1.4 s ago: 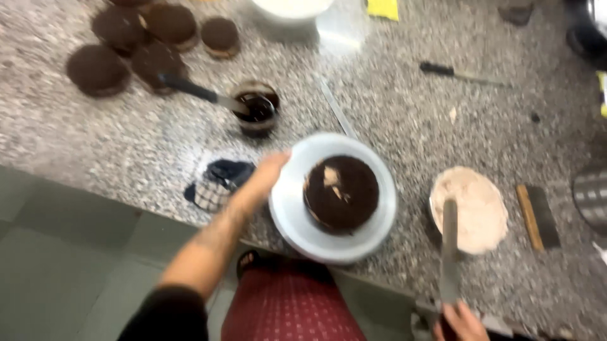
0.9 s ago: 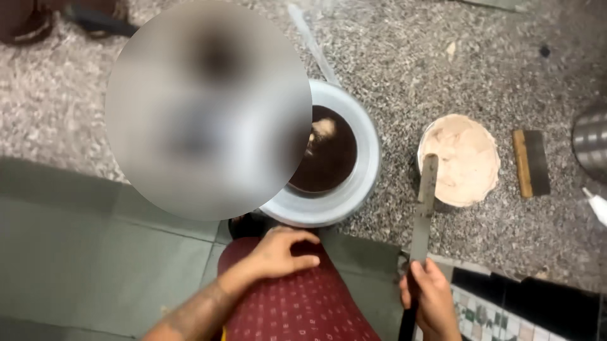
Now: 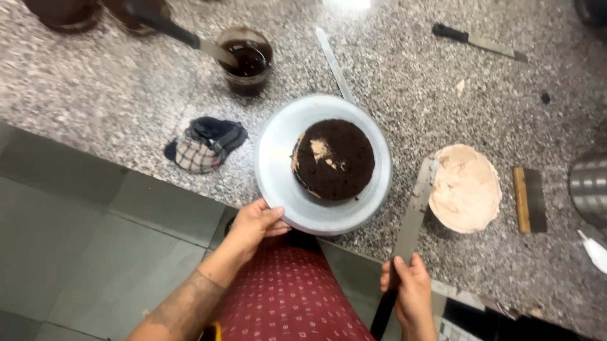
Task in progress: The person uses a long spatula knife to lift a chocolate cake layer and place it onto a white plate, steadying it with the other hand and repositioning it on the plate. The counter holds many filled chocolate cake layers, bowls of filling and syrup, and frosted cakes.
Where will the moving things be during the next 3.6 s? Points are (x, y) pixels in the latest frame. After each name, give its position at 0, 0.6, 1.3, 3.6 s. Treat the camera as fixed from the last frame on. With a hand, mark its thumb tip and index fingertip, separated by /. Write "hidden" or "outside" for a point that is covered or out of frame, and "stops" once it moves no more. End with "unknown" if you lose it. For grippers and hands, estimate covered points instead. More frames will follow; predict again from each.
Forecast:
long metal spatula with black handle: (406, 242) (406, 210) (408, 244) hidden
dark checkered cloth: (205, 144) (205, 144) (234, 143) (278, 285)
left hand: (281, 208)/(286, 205) (256, 186)/(259, 182) (252, 152)/(239, 135) (292, 264)/(280, 246)
right hand: (397, 259)/(396, 257) (389, 241)/(391, 233) (398, 271)/(407, 262) unknown

